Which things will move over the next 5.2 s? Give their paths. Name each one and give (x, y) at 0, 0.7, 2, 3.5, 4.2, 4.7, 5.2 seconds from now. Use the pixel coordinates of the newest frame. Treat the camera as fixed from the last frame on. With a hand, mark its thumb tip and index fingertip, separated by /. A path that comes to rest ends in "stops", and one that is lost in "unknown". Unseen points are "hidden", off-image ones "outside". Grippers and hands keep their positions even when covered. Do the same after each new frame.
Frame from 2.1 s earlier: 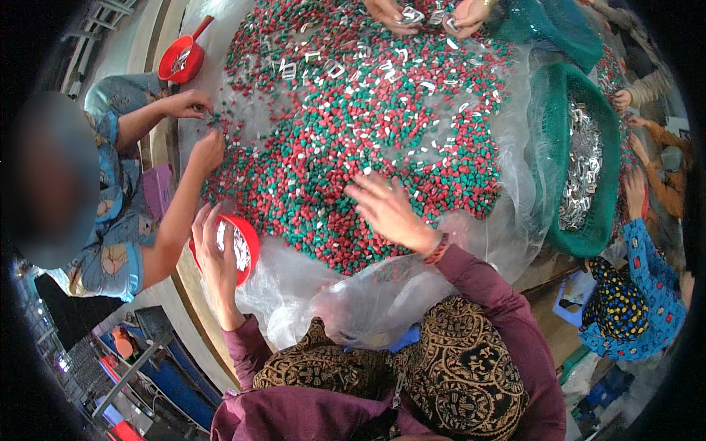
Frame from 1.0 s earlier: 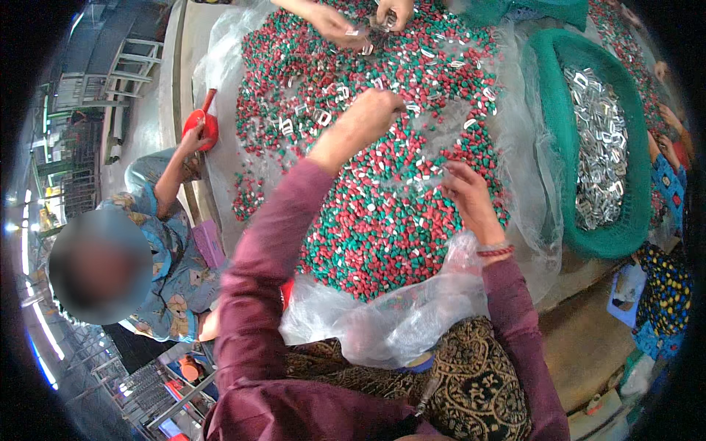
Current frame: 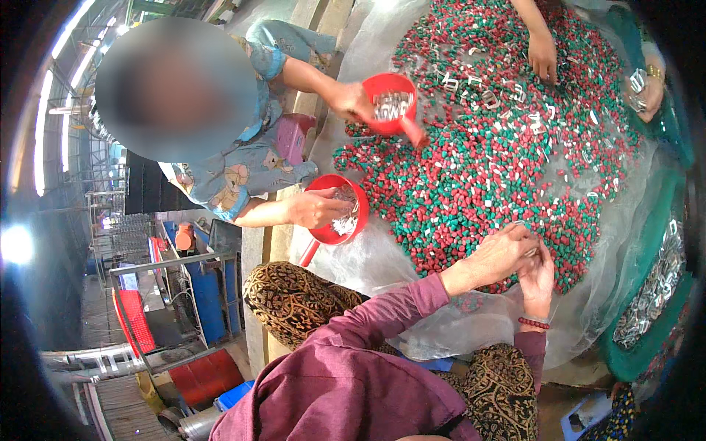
bunch of silver metal buckles: (532, 249) (551, 266) (572, 251) (603, 285) hidden hidden hidden
large silver slotted buckle: hidden hidden hidden hidden hidden (494, 191) (515, 186)
left hand: (529, 262)/(536, 246) (516, 229)/(520, 219) (551, 156)/(546, 161) (613, 216)/(629, 188) (513, 214)/(517, 210) (501, 185)/(502, 179) (477, 190)/(479, 164)
right hand: (546, 240)/(533, 232) (559, 256)/(551, 250) (582, 243)/(576, 234) (610, 265)/(602, 273) (572, 253)/(573, 240) (518, 214)/(524, 211) (522, 231)/(531, 222)

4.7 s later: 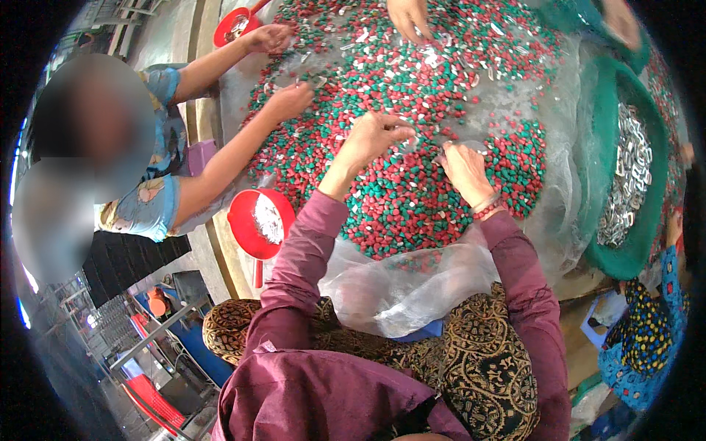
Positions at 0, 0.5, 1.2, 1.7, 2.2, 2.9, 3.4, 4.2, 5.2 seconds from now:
large silver slotted buckle: (406, 143) (428, 129) stops
left hand: (408, 135)/(408, 128) (388, 149)/(380, 122) (446, 159)/(468, 171) (419, 176)/(437, 173) (243, 203)/(248, 193) (274, 198)/(275, 193) (452, 57)/(445, 44) outside unknown
right hand: (443, 156)/(448, 151) (454, 172)/(461, 159) (496, 168)/(485, 173) (408, 237)/(411, 225) (442, 173)/(427, 167) (433, 309)/(409, 293) (426, 304)/(426, 304) (635, 331)/(647, 294) unknown

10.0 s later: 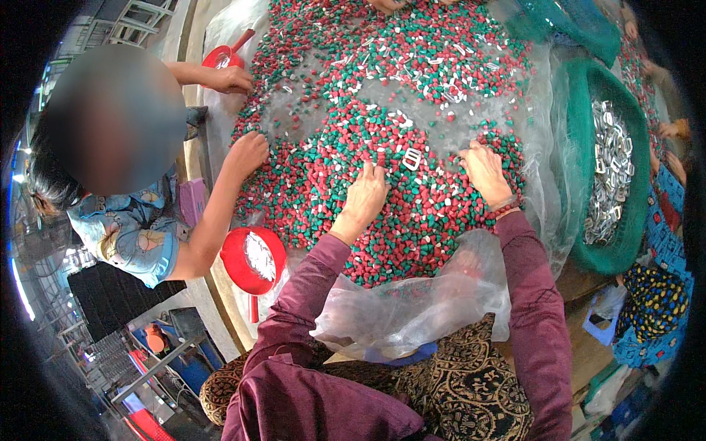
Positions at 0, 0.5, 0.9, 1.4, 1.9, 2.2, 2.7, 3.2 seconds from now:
bunch of small silver metal clips: (462, 183) (473, 172) (468, 201) (488, 210) (489, 204) (494, 213) (452, 240) (473, 211)
left hand: (387, 183)/(379, 174) (365, 175)/(366, 182) (474, 217)/(479, 202) (448, 98)/(458, 89) (396, 107)/(398, 89) (397, 117)/(405, 130) (442, 149)/(432, 142) (555, 166)/(557, 135)
right hand: (467, 160)/(463, 155) (459, 173)/(464, 177) (473, 194)/(459, 184) (490, 185)/(480, 179) (488, 183)/(480, 178) (495, 189)/(486, 186) (450, 220)/(439, 223) (469, 209)/(461, 199)

